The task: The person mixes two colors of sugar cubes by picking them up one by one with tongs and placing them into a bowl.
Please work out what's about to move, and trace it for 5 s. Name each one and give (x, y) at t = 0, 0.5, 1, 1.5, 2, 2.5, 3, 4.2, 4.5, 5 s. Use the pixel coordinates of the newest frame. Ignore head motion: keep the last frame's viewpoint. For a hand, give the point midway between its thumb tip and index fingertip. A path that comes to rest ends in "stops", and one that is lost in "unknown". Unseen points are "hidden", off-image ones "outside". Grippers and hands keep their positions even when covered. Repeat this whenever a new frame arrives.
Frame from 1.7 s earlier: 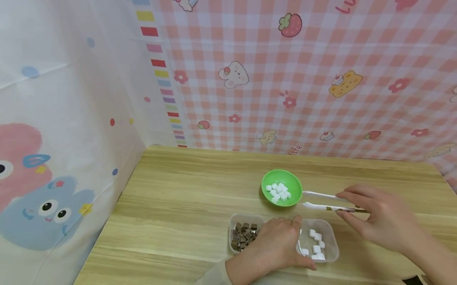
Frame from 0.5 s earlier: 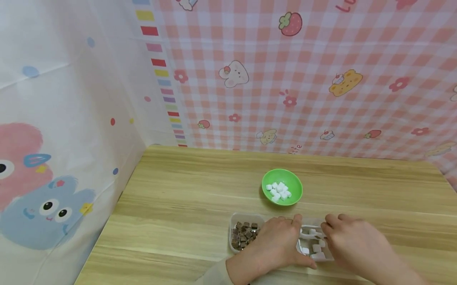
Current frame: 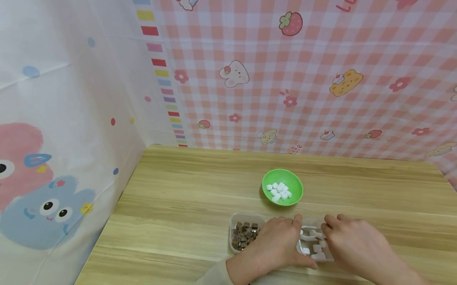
white and metal tongs: (316, 234) (317, 232) (333, 227) (329, 203) (319, 188) (317, 190) (321, 191) (300, 200) (292, 203) (277, 214)
white sugar cube: (302, 233) (303, 231) (308, 224) (302, 196) (293, 181) hidden hidden hidden hidden hidden
left hand: (302, 236) (302, 235) (302, 238) (302, 237) (303, 236) (302, 238) (302, 234) (254, 228) (247, 228) (242, 230)
right hand: (328, 235) (330, 232) (335, 227) (332, 204) (320, 189) (317, 191) (320, 192) (300, 198) (292, 202) (278, 210)

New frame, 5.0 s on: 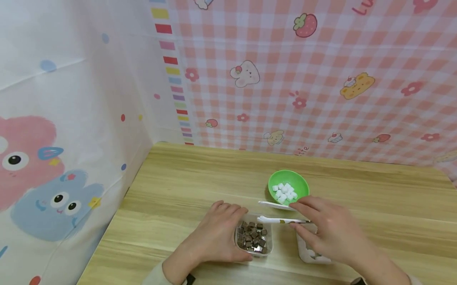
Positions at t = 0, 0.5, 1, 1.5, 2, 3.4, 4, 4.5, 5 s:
white and metal tongs: (286, 215) (274, 225) (260, 235) (254, 239) (252, 239) (293, 188) (313, 187) (309, 188) (290, 205)
brown sugar cube: hidden hidden hidden (241, 241) (240, 239) (270, 184) (280, 191) stops
right hand: (287, 211) (275, 221) (267, 231) (263, 235) (263, 233) (299, 192) (313, 189) (310, 190) (290, 202)

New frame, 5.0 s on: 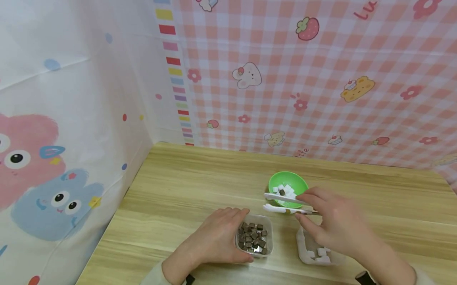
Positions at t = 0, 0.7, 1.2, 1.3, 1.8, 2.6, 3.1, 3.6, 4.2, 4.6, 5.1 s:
white and metal tongs: (291, 206) (273, 226) (267, 231) (266, 232) (260, 240) (269, 226) (289, 196) (310, 187) (291, 204) (277, 220) (268, 228)
brown sugar cube: hidden hidden hidden hidden (253, 242) (251, 228) (267, 192) (283, 192) stops
right hand: (291, 203) (279, 224) (279, 227) (279, 228) (274, 232) (276, 221) (293, 196) (311, 189) (293, 203) (280, 217) (275, 227)

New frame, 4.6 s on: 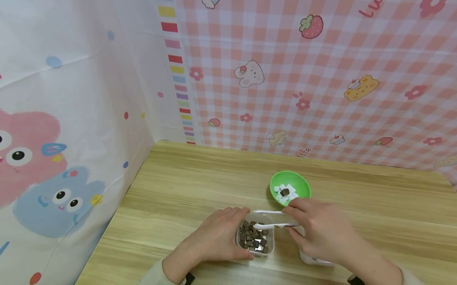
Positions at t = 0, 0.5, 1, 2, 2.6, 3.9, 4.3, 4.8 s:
white and metal tongs: (278, 220) (270, 227) (263, 231) (274, 221) (298, 189) (292, 208) (279, 218) (266, 226)
brown sugar cube: hidden hidden (253, 233) (252, 222) (272, 182) hidden (289, 202) (289, 202)
right hand: (281, 217) (277, 226) (277, 228) (278, 219) (301, 192) (291, 206) (280, 217) (273, 226)

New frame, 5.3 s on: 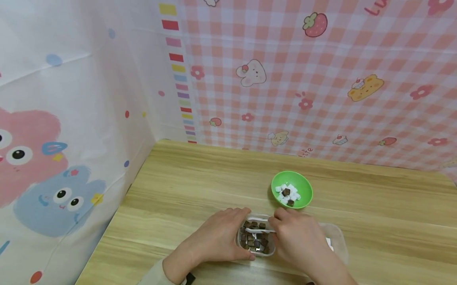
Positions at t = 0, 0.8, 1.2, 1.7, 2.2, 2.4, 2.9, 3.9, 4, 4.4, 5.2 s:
white and metal tongs: (263, 226) (261, 226) (289, 203) (319, 187) (320, 189) (317, 191) (295, 204) (257, 235) (256, 235) (255, 234) (269, 221)
brown sugar cube: (248, 225) (247, 224) (266, 195) (297, 176) (299, 188) (299, 193) stops
brown sugar cube: hidden hidden hidden hidden hidden hidden hidden hidden (244, 234) (244, 234) (249, 217)
right hand: (273, 226) (271, 226) (292, 205) (321, 189) (321, 191) (318, 193) (298, 203) (267, 233) (267, 233) (266, 231) (274, 219)

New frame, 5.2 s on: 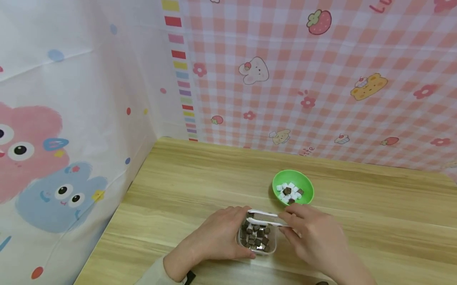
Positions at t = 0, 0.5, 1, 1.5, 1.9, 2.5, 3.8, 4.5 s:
white and metal tongs: (270, 219) (318, 189) (319, 190) (308, 192) (290, 209) (267, 229) (258, 229) (256, 229)
brown sugar cube: (251, 215) (296, 177) (295, 196) stops
right hand: (276, 217) (319, 192) (320, 193) (309, 196) (292, 207) (272, 228) (272, 232) (271, 233)

